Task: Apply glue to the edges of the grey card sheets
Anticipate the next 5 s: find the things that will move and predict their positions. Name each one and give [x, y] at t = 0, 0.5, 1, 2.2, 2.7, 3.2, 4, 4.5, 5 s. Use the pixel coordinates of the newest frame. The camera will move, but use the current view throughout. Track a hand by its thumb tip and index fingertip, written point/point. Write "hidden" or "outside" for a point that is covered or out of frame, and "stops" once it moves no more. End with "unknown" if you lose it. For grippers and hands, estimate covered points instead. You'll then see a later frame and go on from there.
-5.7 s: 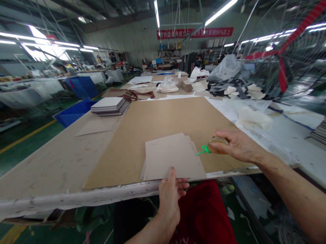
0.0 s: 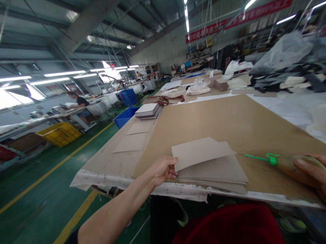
glue bottle with green nozzle: hidden hidden [302, 166] [196, 171] [196, 171] [195, 171] [198, 142] [196, 142] [207, 137]
grey card sheet: [201, 152] [207, 168] [203, 170] [204, 162] [205, 162] [204, 162] [210, 168] stops
left hand: [180, 160]/[180, 164] [180, 183]/[176, 183] [191, 192]/[193, 195] [206, 179]/[214, 185] [206, 178]/[214, 183] [206, 179]/[212, 183] [204, 178]/[214, 184] [204, 176]/[217, 186] [205, 175]/[218, 187]

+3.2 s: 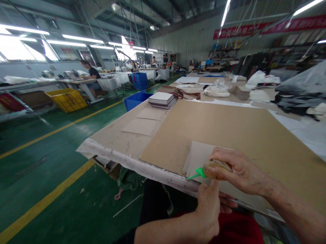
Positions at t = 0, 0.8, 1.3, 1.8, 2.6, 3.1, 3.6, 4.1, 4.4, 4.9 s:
glue bottle with green nozzle: [215, 170] [217, 143] [215, 143] [227, 140] [222, 140] [269, 150] [269, 151] [284, 162] [289, 166] [303, 179]
grey card sheet: [216, 164] [221, 171] [221, 170] [220, 170] [220, 169] [220, 168] stops
left hand: [214, 180]/[219, 185] [212, 178]/[221, 186] [213, 177]/[225, 190] [216, 176]/[226, 190] [218, 176]/[225, 187] [218, 176]/[226, 188] [221, 177]/[226, 188] stops
right hand: [211, 167]/[212, 170] [214, 141]/[217, 145] [212, 138]/[215, 142] [224, 137]/[228, 139] [220, 138]/[223, 138] [263, 145]/[267, 148] [262, 145]/[267, 149] [274, 154]/[280, 158] [281, 163]/[286, 167] [293, 174]/[296, 179]

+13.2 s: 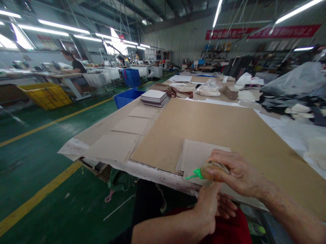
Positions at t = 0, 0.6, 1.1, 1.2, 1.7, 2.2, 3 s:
glue bottle with green nozzle: [213, 171] [210, 141] [212, 137] [217, 137] [249, 143] [265, 151] [274, 160]
grey card sheet: [212, 165] [217, 169] [215, 169] [215, 168] [213, 167] stops
left hand: [219, 184]/[233, 201] [214, 182]/[233, 199] [214, 181]/[232, 199] [214, 181]/[232, 198] [216, 180]/[230, 198] stops
right hand: [209, 169]/[210, 173] [206, 139]/[211, 143] [208, 134]/[212, 136] [212, 134]/[217, 136] [243, 139]/[247, 141] [259, 146]/[262, 147] [268, 156]/[271, 158]

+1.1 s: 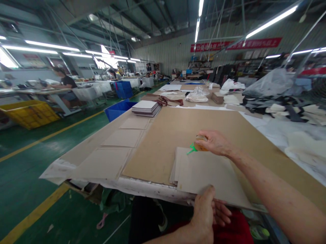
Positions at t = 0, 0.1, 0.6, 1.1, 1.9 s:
glue bottle with green nozzle: [201, 144] [206, 143] [235, 146] [250, 152] [258, 161]
right hand: [197, 141]/[201, 143] [201, 140]/[206, 142] [229, 143]/[234, 144] [244, 148]/[247, 148] [252, 157]/[256, 159]

